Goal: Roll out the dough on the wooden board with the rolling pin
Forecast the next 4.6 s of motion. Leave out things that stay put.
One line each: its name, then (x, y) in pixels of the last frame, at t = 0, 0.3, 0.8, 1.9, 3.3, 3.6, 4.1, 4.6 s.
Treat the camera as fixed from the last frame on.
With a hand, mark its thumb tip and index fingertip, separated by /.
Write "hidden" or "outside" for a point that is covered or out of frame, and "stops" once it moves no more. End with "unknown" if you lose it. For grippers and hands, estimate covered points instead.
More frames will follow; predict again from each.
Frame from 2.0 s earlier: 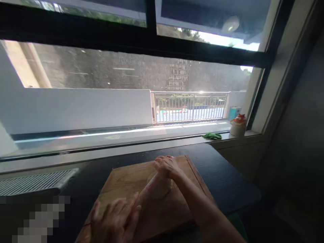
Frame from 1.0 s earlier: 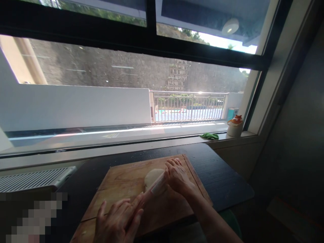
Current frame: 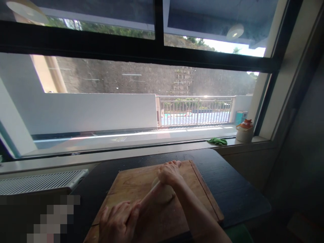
wooden rolling pin: (150, 195) (155, 200) (148, 196) (156, 202) (147, 195) (153, 203) (148, 194) (156, 205)
left hand: (139, 210)/(140, 204) (144, 220)/(146, 205) (137, 211)/(137, 208) (143, 222)/(142, 208) (134, 201)/(131, 209) (139, 212)/(139, 213) (135, 200)/(133, 208) (143, 213)/(142, 215)
right hand: (160, 170)/(162, 173) (170, 175)/(169, 177) (159, 169)/(162, 173) (167, 176)/(168, 178) (154, 167)/(158, 168) (168, 178)/(168, 177) (156, 167)/(159, 168) (174, 184)/(173, 177)

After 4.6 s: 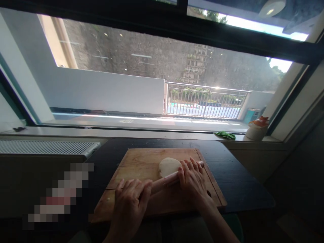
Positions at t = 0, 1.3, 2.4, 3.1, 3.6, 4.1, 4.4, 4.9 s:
wooden rolling pin: (163, 182) (155, 173) (172, 166) (173, 169) (168, 173) (174, 171) (175, 170) (172, 173)
left hand: (151, 186)/(149, 188) (143, 177)/(142, 182) (163, 149)/(161, 154) (170, 147)/(168, 153) (165, 151)/(165, 153) (174, 148)/(171, 149) (176, 148)/(174, 151) (168, 153)/(167, 150)
right hand: (181, 167)/(180, 161) (165, 150)/(166, 152) (180, 176)/(178, 165) (184, 184)/(182, 176) (182, 200)/(174, 181) (185, 186)/(182, 178) (186, 188)/(182, 177) (188, 181)/(184, 175)

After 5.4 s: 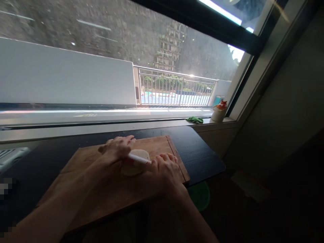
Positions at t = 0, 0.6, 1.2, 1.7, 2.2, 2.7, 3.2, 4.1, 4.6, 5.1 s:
wooden rolling pin: (137, 159) (136, 153) (134, 156) (134, 155) (136, 151) (137, 151) (134, 156) (132, 153) (130, 161) (130, 161)
right hand: (155, 161)/(156, 165) (159, 143)/(160, 145) (156, 149)/(156, 155) (155, 146)/(156, 149) (156, 138)/(156, 141) (157, 138)/(157, 141) (154, 147)/(156, 148) (155, 141)/(156, 144) (156, 151)/(156, 154) (155, 151)/(156, 156)

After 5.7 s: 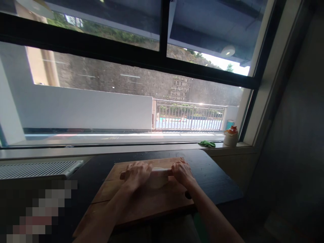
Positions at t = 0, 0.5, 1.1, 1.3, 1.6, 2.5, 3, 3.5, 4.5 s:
wooden rolling pin: (155, 173) (157, 179) (157, 179) (156, 178) (155, 184) (154, 180) (154, 180) (153, 174) (175, 165)
left hand: (151, 166)/(149, 170) (148, 173)/(149, 174) (147, 175)/(148, 174) (148, 173)/(148, 173) (147, 181)/(145, 180) (147, 178)/(147, 176) (148, 180)/(147, 180) unknown
right hand: (175, 164)/(175, 170) (175, 179)/(175, 177) (172, 182)/(174, 181) (171, 179)/(173, 181) (172, 187)/(174, 181) (171, 175)/(173, 176) (172, 172)/(173, 173) (170, 162)/(171, 166) (183, 177)/(185, 173)

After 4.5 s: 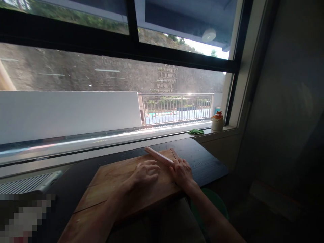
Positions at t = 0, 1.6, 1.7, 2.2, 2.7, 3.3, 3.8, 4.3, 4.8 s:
wooden rolling pin: (163, 159) (162, 160) (162, 161) (162, 162) (141, 163) (140, 166) (142, 170) (139, 172) (136, 169)
round piece of dough: (150, 171) (146, 173) (146, 174) (144, 175) (141, 177) stops
left hand: (157, 175)/(162, 171) (151, 172)/(146, 164) (152, 176)/(146, 164) (152, 177)/(146, 163) (133, 155)/(135, 158) (127, 165)/(128, 169) (131, 174)/(131, 178) (130, 174)/(129, 176) (129, 170)/(127, 172)
right hand: (172, 168)/(173, 164) (172, 169)/(173, 166) (172, 169)/(173, 166) (173, 169)/(173, 167) (155, 162)/(156, 163) (150, 158)/(156, 162) (152, 160)/(154, 163) (147, 160)/(148, 163) (143, 156)/(145, 160)

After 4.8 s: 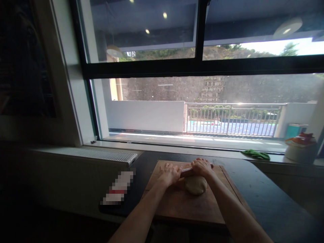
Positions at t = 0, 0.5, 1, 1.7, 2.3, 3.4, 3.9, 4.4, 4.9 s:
wooden rolling pin: (186, 172) (189, 176) (189, 173) (187, 172) (191, 177) (189, 181) (189, 182) (188, 186) (191, 171)
left hand: (181, 171)/(178, 172) (185, 175)/(182, 177) (183, 172)/(180, 174) unknown
right hand: (193, 162)/(193, 166) (198, 169)/(198, 171) (197, 165)/(198, 171) (196, 163)/(198, 169) (201, 181)/(202, 178) (199, 196)/(200, 181) (197, 202)/(200, 184) (200, 196)/(199, 188) (208, 170)/(208, 176)

